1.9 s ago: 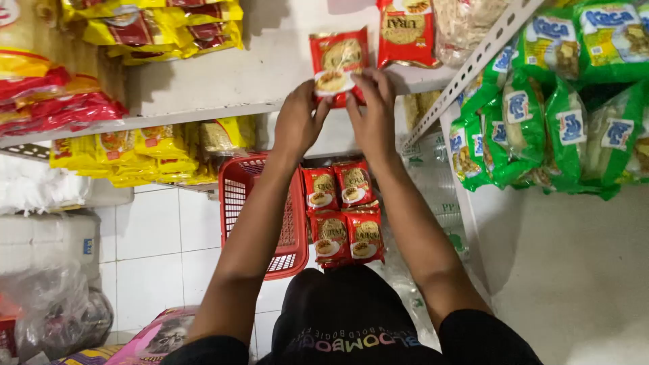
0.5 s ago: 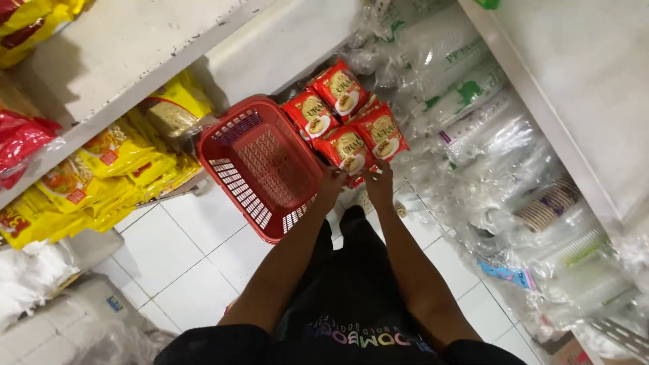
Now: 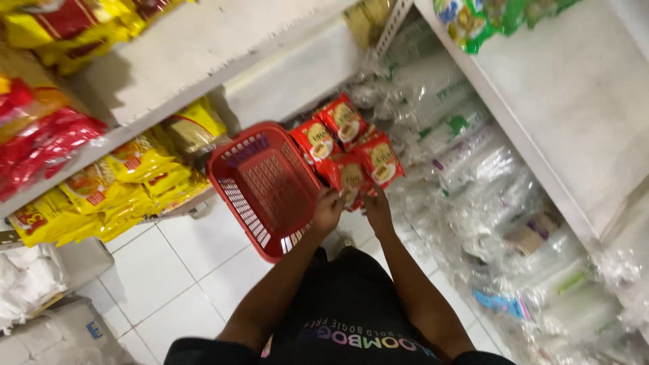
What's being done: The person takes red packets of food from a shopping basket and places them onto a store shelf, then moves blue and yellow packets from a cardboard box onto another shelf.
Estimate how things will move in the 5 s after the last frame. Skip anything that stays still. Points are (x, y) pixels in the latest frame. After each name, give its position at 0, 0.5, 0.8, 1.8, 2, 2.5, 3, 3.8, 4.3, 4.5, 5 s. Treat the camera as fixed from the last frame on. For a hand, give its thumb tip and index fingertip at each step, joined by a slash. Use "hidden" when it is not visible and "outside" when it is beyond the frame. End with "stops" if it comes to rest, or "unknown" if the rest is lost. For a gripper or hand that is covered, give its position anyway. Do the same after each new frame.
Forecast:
red Urai noodle packet: (348, 179) outside outside hidden hidden hidden hidden outside stops
red Urai noodle packet: (380, 161) (380, 161) (380, 161) (380, 161) (368, 150) (341, 157) (269, 5) outside hidden hidden hidden
red Urai noodle packet: hidden hidden hidden hidden hidden hidden (373, 166) (373, 166) (373, 166) (369, 156) (361, 157)
left hand: (342, 198)/(340, 200) (326, 43)/(324, 48) outside (344, 129)/(340, 125) (345, 182)/(339, 168) (342, 180)/(329, 160) (278, 50)/(233, 21) outside (310, 118)/(307, 113) (338, 182)/(331, 171) (344, 188)/(337, 168)
right hand: (363, 195)/(371, 181) (362, 49)/(370, 18) outside (384, 136)/(387, 125) (370, 161)/(381, 139) (346, 176)/(359, 150) (284, 43)/outside outside (364, 103)/(363, 97) (365, 154)/(375, 135) (362, 160)/(369, 151)

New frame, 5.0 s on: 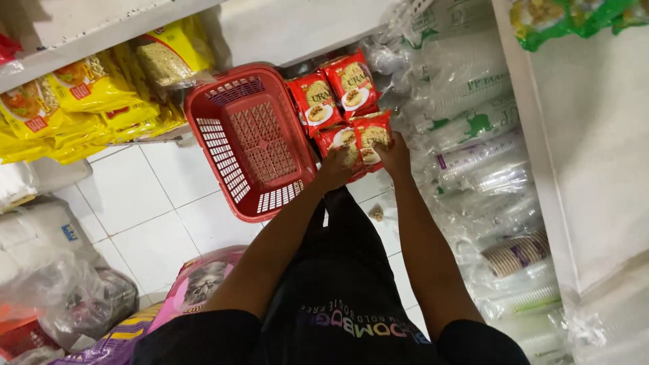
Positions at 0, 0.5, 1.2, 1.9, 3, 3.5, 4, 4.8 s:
red Urai noodle packet: (373, 137) (393, 90) outside hidden outside stops
red Urai noodle packet: (340, 146) (340, 146) (340, 146) (340, 146) outside outside outside outside
left hand: (350, 169)/(347, 147) (384, 135)/(365, 88) outside (334, 139)/(328, 134) (362, 16)/outside outside (333, 25)/(333, 17) (354, 117)/(348, 96)
right hand: (375, 145)/(385, 136) (406, 110)/(414, 90) outside (375, 142)/(375, 140) (398, 7)/outside outside (374, 81)/(377, 66) (353, 91)/(365, 73)

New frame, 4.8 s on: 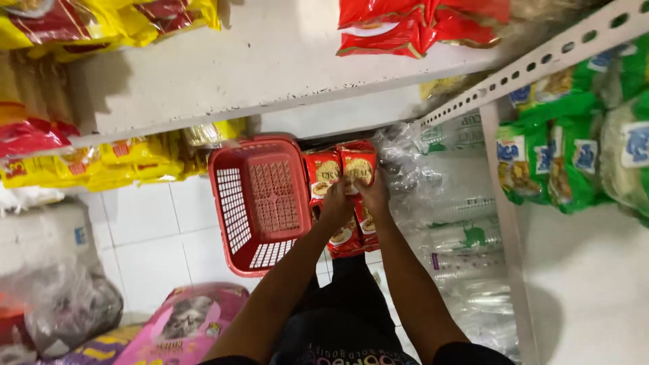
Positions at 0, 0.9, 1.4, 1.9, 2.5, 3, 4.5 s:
red Urai noodle packet: (358, 167) outside outside hidden hidden hidden outside
red Urai noodle packet: (342, 233) (342, 233) (342, 233) (342, 233) (342, 233) (351, 229) outside
left hand: (353, 200)/(352, 182) outside outside (362, 174)/(359, 164) (346, 247)/(341, 232) (350, 244)/(341, 234) outside
right hand: (358, 179)/(373, 166) outside outside (422, 178)/(425, 167) (363, 249)/(372, 247) (361, 270)/(367, 261) outside

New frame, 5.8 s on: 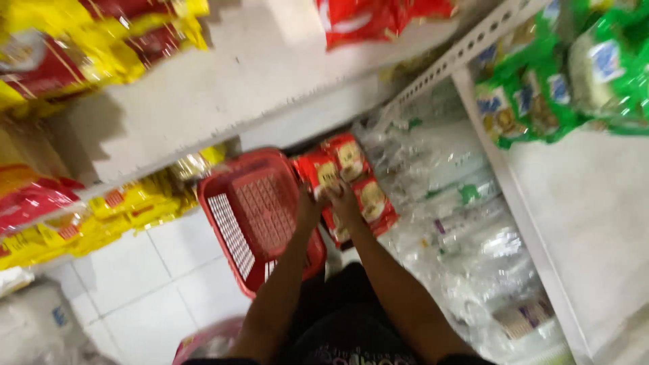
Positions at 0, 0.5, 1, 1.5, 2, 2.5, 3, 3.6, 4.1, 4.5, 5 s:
red Urai noodle packet: (322, 174) (419, 65) outside outside hidden hidden hidden hidden hidden hidden hidden
red Urai noodle packet: (372, 202) (372, 202) (372, 202) (372, 202) (360, 199) (369, 173) outside hidden hidden hidden hidden
red Urai noodle packet: (339, 225) (339, 225) (339, 225) (339, 225) (339, 225) (339, 225) (339, 225) (339, 225) (339, 225) (344, 200) (374, 150)
left hand: (327, 193)/(317, 182) (422, 127)/(390, 49) outside (351, 161)/(342, 153) (355, 211)/(344, 195) (371, 202)/(349, 169) outside (362, 143)/(354, 129) (359, 228)/(353, 220) (349, 212)/(344, 206) (362, 168)/(329, 150)
right hand: (325, 187)/(333, 177) (431, 103)/(467, 68) outside (372, 157)/(370, 153) (358, 204)/(372, 186) (391, 179)/(393, 159) (459, 17)/outside (428, 136)/(439, 120) (356, 212)/(356, 208) (347, 207)/(350, 200) (381, 145)/(379, 143)

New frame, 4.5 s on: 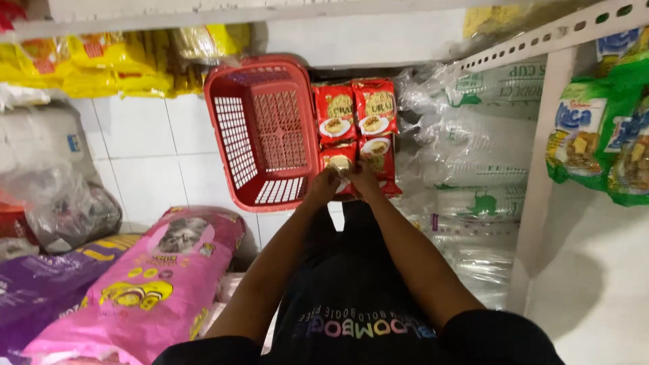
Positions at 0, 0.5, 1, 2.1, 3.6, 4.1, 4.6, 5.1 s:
red Urai noodle packet: (339, 164) (374, 130) hidden hidden outside stops
red Urai noodle packet: hidden (340, 184) (340, 184) (340, 184) (335, 217) (333, 225) (354, 196) outside
left hand: (340, 178)/(338, 169) (351, 143)/(319, 106) unknown
right hand: (341, 172)/(347, 165) (388, 121)/(388, 117) unknown

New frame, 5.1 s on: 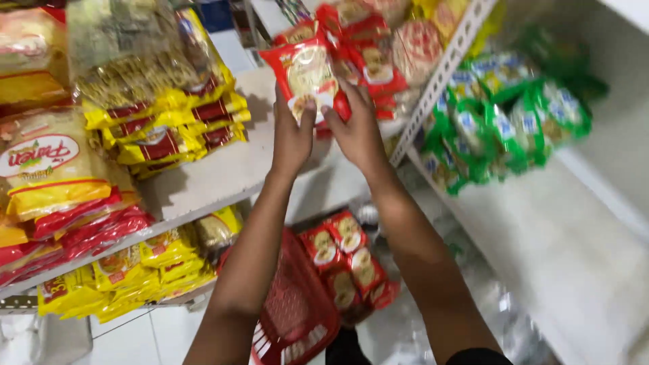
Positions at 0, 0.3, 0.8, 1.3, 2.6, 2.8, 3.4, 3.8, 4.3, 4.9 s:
red Urai noodle packet: (307, 78) (299, 14) (301, 30) hidden hidden hidden hidden hidden hidden hidden
red Urai noodle packet: (343, 290) (343, 290) (343, 290) (343, 290) (353, 255) (360, 205) (375, 53) hidden hidden hidden
left hand: (311, 107)/(287, 79) (301, 36)/(298, 32) (290, 34)/(284, 25) (318, 217)/(317, 213) (340, 265)/(327, 244) (355, 223)/(332, 193) (381, 56)/(363, 46) (322, 207)/(322, 206) (331, 248)/(323, 243) (313, 288)/(315, 287)
right hand: (328, 110)/(339, 77) (321, 40)/(328, 8) (378, 113)/(372, 114) (333, 263)/(334, 263) (357, 267)/(366, 254) (364, 221)/(373, 200) (395, 54)/(405, 49) (350, 161)/(347, 161) (322, 239)/(325, 251) (327, 235)/(324, 239)

